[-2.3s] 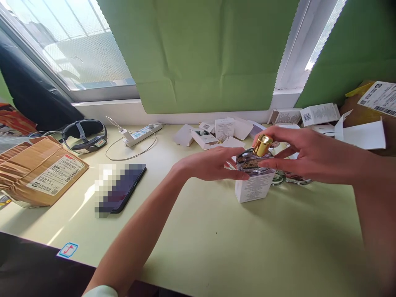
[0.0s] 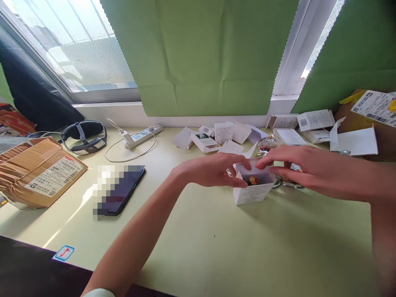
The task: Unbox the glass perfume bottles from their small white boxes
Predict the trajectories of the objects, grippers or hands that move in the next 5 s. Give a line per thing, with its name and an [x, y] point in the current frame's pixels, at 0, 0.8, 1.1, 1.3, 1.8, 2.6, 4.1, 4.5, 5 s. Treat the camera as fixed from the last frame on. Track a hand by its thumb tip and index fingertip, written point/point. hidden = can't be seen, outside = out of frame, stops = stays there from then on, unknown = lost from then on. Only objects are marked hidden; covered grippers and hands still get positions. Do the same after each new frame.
left hand: [248, 186]/[253, 173] [250, 182]/[258, 171] [251, 184]/[252, 178] [253, 184]/[253, 179] [256, 171]/[260, 172] [255, 178]/[257, 177] [255, 181]/[259, 176] stops
right hand: [267, 173]/[256, 174] [269, 177]/[271, 176] [268, 173]/[268, 179] [267, 177]/[268, 181] [264, 179]/[258, 176] [273, 181]/[256, 169] [269, 183]/[258, 182] [269, 182]/[257, 178] [269, 180]/[253, 173]

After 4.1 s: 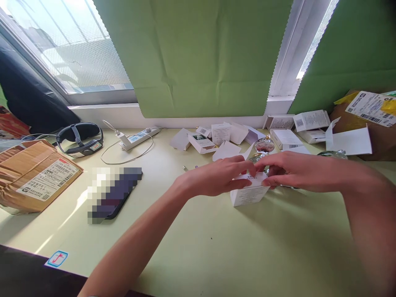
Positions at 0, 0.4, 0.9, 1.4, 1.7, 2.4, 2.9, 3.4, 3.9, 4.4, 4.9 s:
right hand: [264, 185]/[254, 184] [264, 184]/[253, 179] [264, 182]/[249, 174] [263, 183]/[250, 177] [263, 183]/[252, 178] [263, 180]/[251, 170] [258, 182]/[250, 171] stops

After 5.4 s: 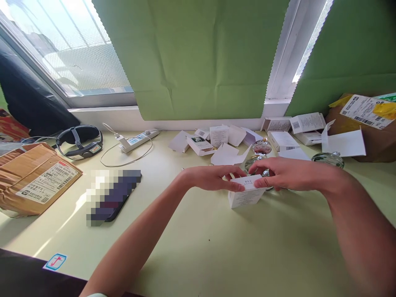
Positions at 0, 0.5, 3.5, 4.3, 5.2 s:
small white perfume box with printed text: [246, 194] [246, 194] [179, 151] [177, 154] [176, 153]
white perfume box with flower picture: [283, 142] [283, 142] [283, 142] [283, 142] [294, 134]
left hand: [247, 190]/[248, 180] [251, 194]/[251, 177] [177, 147]/[174, 144] [176, 149]/[173, 143] [193, 138]/[196, 128]
right hand: [254, 185]/[250, 177] [258, 182]/[248, 173] [317, 130]/[315, 129] [305, 141]/[312, 135] unknown

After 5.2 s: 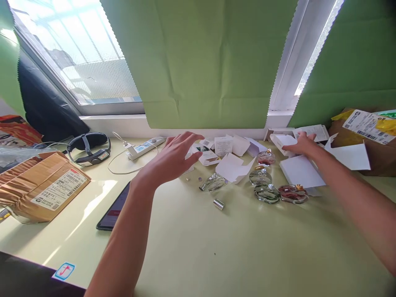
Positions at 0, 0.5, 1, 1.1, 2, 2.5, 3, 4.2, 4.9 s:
white perfume box with flower picture: [298, 151] [310, 149] [256, 211] [247, 223] [244, 234] [242, 227] [243, 229] [243, 230] [244, 233]
left hand: [202, 153]/[205, 142] [224, 223]/[234, 211] [241, 213]/[243, 204] [235, 206]/[236, 196] [232, 215]/[234, 208] [234, 212]/[235, 206] [236, 216]/[237, 210] stops

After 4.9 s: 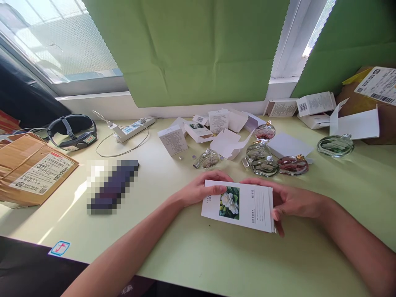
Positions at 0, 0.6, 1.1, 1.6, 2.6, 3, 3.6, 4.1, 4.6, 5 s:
white perfume box with flower picture: [238, 205] [238, 207] [237, 206] [237, 201] [238, 188] stops
clear glass perfume bottle with silver neck: [265, 167] [265, 167] [265, 167] [265, 167] [265, 167] [266, 167] [269, 166] [254, 193] [235, 231] [233, 200]
tiny silver spray nozzle: [194, 157] [194, 157] [194, 157] [194, 157] [194, 157] [196, 157] [199, 156] [202, 156] [219, 162] [223, 165]
left hand: [228, 189]/[231, 185] [229, 190]/[232, 185] [229, 189]/[231, 184] [226, 185]/[228, 180] [217, 175]/[219, 168] [191, 160]/[197, 152] [192, 158]/[195, 157] [203, 157]/[203, 157] [216, 166]/[220, 162] [218, 171]/[224, 165]
right hand: [272, 218]/[241, 183] [279, 210]/[241, 184] [269, 198]/[243, 183] [277, 223]/[242, 174] [270, 171]/[272, 154] [269, 171]/[267, 155] [270, 169]/[274, 149] [263, 195]/[259, 166] [245, 235]/[230, 196] [238, 204]/[235, 180]

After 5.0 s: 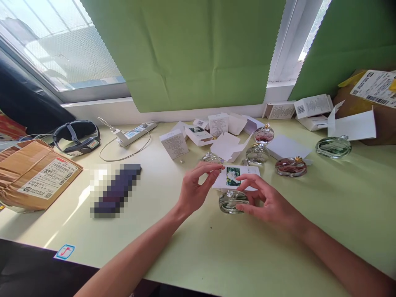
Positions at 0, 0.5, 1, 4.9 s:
white perfume box with flower picture: [237, 177] [237, 177] [237, 177] [251, 217]
clear glass perfume bottle with silver neck: [233, 202] [236, 194] [237, 193] [338, 185]
tiny silver spray nozzle: [223, 168] [238, 181] [238, 185] hidden
left hand: [218, 173]/[224, 168] [231, 189]/[241, 182] [231, 193]/[243, 186] [227, 184]/[228, 178]

